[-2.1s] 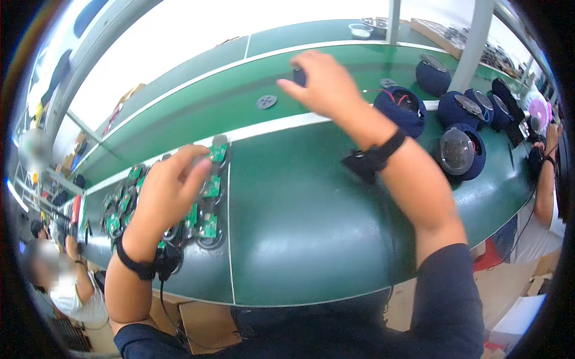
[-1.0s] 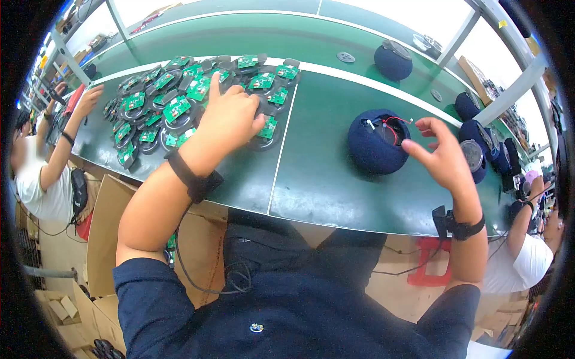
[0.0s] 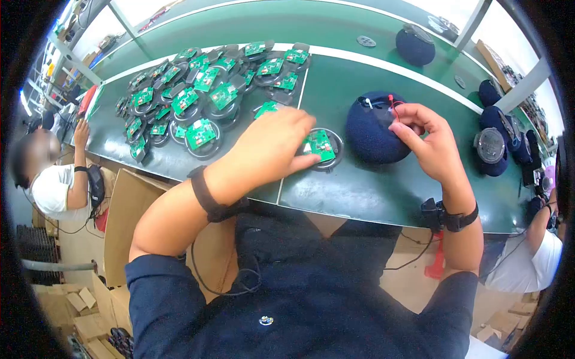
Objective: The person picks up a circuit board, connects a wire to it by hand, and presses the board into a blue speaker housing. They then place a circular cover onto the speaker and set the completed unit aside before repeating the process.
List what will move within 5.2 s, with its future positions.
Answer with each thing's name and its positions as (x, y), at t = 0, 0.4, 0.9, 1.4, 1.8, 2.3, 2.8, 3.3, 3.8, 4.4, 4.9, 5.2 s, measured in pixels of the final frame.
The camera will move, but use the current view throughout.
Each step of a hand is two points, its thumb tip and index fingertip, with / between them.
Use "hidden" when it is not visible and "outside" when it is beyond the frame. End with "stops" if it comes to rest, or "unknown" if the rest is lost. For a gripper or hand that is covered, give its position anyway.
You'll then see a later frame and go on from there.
blue fabric speaker housing: (378, 128) (357, 126) (355, 127) (349, 127) (357, 136) (357, 136) (354, 140) (359, 136) (357, 138) (360, 136) (360, 133) (352, 136)
round gray cover with green circuit board: (319, 148) (295, 128) (339, 42) (335, 74) (364, 86) (361, 85) (358, 84) (358, 82) (362, 84) (364, 83) (364, 83) (360, 86)
left hand: (313, 161)/(311, 136) (295, 130)/(290, 102) (336, 41)/(319, 19) (331, 61)/(326, 38) (363, 88)/(355, 52) (362, 84)/(351, 53) (363, 82)/(349, 55) (361, 82)/(345, 51) (366, 88)/(354, 51) (367, 87)/(351, 49) (363, 87)/(348, 49) (350, 77)/(332, 44)
right hand: (396, 125)/(395, 118) (372, 108)/(367, 107) (375, 100)/(367, 103) (371, 108)/(370, 107) (378, 117)/(384, 111) (379, 122)/(385, 114) (378, 119)/(376, 105) (378, 106)/(375, 99) (374, 110)/(373, 110) (375, 109)/(375, 109) (374, 107)/(380, 110) (381, 108)/(399, 123)

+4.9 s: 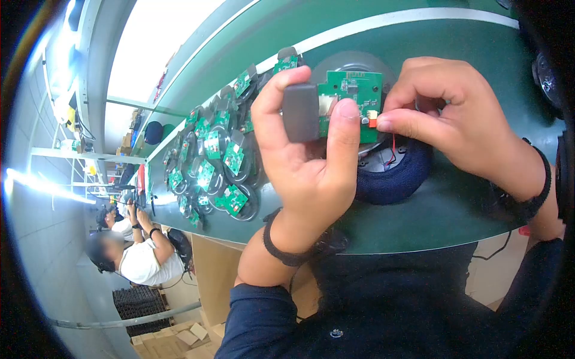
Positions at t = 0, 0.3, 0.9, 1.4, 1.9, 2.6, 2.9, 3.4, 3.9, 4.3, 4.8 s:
round gray cover with green circuit board: (349, 104) (343, 116) (318, 108) (342, 111) (353, 109) (342, 110) (349, 112) (349, 114) (369, 168) (363, 181) (396, 164)
black round pad: hidden hidden hidden hidden hidden hidden hidden hidden hidden (373, 149) (394, 133)
left hand: (351, 110)/(293, 66) (320, 112)/(265, 79) (310, 100)/(260, 74) (336, 110)/(286, 69) (351, 110)/(300, 64) (335, 103)/(285, 68) (338, 97)/(309, 63) (336, 98)/(321, 67) (349, 151)/(342, 127) (363, 152)/(349, 113) (374, 102)/(360, 102)
right hand: (386, 128)/(400, 124) (405, 108)/(441, 115) (397, 60)/(372, 60) (396, 134)/(392, 121) (400, 124)/(403, 113) (396, 71)/(394, 83) (391, 76)/(378, 79) (386, 73)/(375, 84) (403, 140)/(411, 114) (383, 195)/(349, 81) (380, 182)/(367, 34)

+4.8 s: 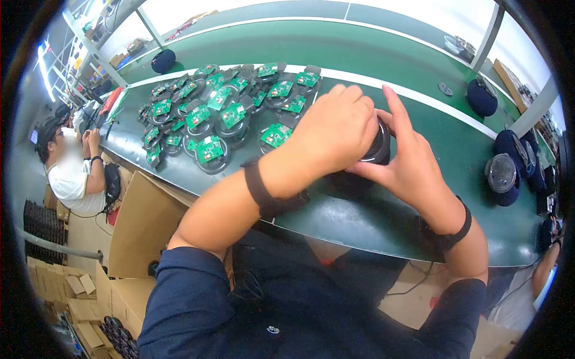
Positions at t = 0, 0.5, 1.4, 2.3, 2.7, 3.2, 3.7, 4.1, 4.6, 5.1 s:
blue fabric speaker housing: (357, 166) (350, 150) (342, 151) (417, 70) (428, 77) stops
round gray cover with green circuit board: (377, 145) (370, 116) (339, 132) (422, 55) (434, 63) stops
black round pad: (375, 141) (327, 82) (302, 75) (364, 67) (368, 69) (374, 72) stops
blue fabric speaker housing: (503, 182) (503, 182) (503, 182) (503, 182) (503, 182) (495, 173) (398, 142) (388, 143) (377, 156) (372, 152)
round gray cover with green circuit board: (501, 173) (501, 173) (501, 173) (501, 173) (499, 172) (495, 171) (371, 122) (361, 112) (365, 116) (361, 108)
left hand: (371, 120)/(362, 117) (304, 82)/(304, 66) (280, 73)/(288, 68) (356, 66)/(354, 67) (388, 73)/(378, 78) (369, 125)/(365, 133) (370, 161)/(376, 106) (363, 125)/(358, 105) (361, 122)/(356, 109) (355, 106)/(356, 109)
right hand: (353, 168)/(389, 85) (381, 124)/(379, 91) (350, 163)/(357, 114) (419, 67)/(431, 55) (480, 148)/(497, 124) (487, 183)/(507, 173) (387, 183)/(415, 137) (395, 159)/(415, 114) (393, 170)/(403, 144) (396, 164)/(401, 136)

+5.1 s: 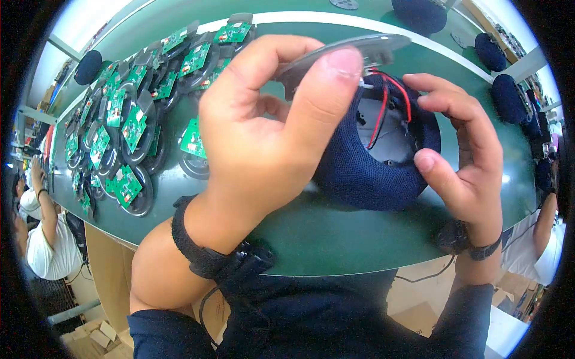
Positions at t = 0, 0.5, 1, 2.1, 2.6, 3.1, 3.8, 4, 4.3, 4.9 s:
blue fabric speaker housing: (377, 144) (371, 152) (382, 150) (366, 138) (384, 142) (386, 166) (392, 172) (391, 177) (384, 173) (379, 167)
round gray cover with green circuit board: (346, 57) (357, 57) (428, 95) (409, 123) (429, 93) (430, 103) (424, 109) (428, 112) (428, 112) (434, 109)
left hand: (337, 55)/(332, 60) (386, 111)/(375, 56) (393, 174)/(404, 28) (391, 200)/(354, 50) (397, 204)/(363, 63) (365, 135)/(369, 113) (362, 144)/(375, 121) (365, 155)/(382, 130) (374, 139)/(386, 120) (392, 143)/(392, 127)
right hand: (422, 163)/(423, 105) (424, 165)/(422, 119) (450, 164)/(440, 65) (417, 195)/(415, 98) (475, 156)/(445, 61) (480, 178)/(467, 59) (459, 167)/(461, 62) (460, 178)/(466, 64) (461, 174)/(463, 65) (481, 179)/(457, 65)

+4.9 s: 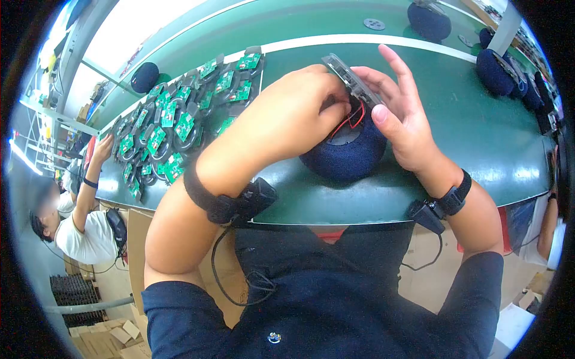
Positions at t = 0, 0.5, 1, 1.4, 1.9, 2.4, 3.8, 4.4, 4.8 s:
blue fabric speaker housing: (343, 136) (343, 136) (343, 136) (343, 136) (343, 136) (343, 136) (339, 132) (330, 134) (334, 132)
round gray cover with green circuit board: (353, 83) (358, 79) (359, 79) (358, 79) (361, 80) (355, 80) (354, 85) (324, 116) (323, 114)
left hand: (335, 111)/(338, 104) (334, 107)/(338, 100) (343, 105)/(339, 99) (325, 105)/(328, 89) (329, 110)/(330, 101) (315, 110)/(314, 106) (340, 83)/(338, 86) (349, 87)/(357, 90) (358, 83)/(359, 93)
right hand: (379, 108)/(378, 48) (373, 103)/(381, 47) (375, 104)/(382, 49) (373, 105)/(380, 48) (373, 105)/(380, 49) (370, 111)/(378, 50) (372, 124)/(389, 47) (344, 166)/(333, 120) (330, 162)/(346, 112)

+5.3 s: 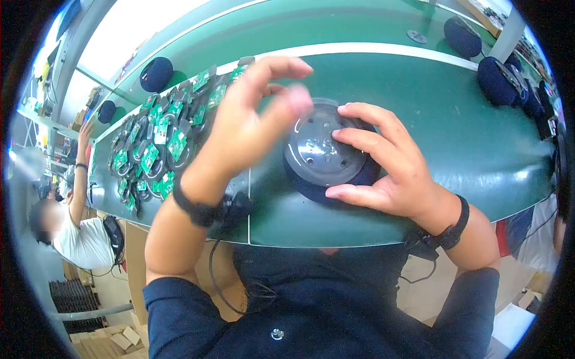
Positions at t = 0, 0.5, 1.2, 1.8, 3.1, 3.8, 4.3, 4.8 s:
blue fabric speaker housing: (331, 157) (336, 155) (333, 143) (332, 155) (336, 155) (316, 159) (335, 115) (342, 23)
round gray cover with green circuit board: (327, 145) (309, 163) (307, 170) (320, 137) (336, 147) (317, 144) (341, 99) (342, 7)
left hand: (310, 104)/(311, 76) (309, 189)/(287, 142) (308, 192)/(281, 155) (323, 188)/(308, 116) (342, 189)/(347, 123) (325, 211)/(276, 93) (327, 198)/(286, 113) (328, 190)/(317, 124)
right hand: (335, 192)/(341, 137) (361, 145)/(351, 103) (342, 132)/(348, 117) (356, 111)/(359, 119) (351, 150)/(339, 77) (330, 164)/(344, 85) (326, 144)/(390, 58) (325, 26)/(379, 1)

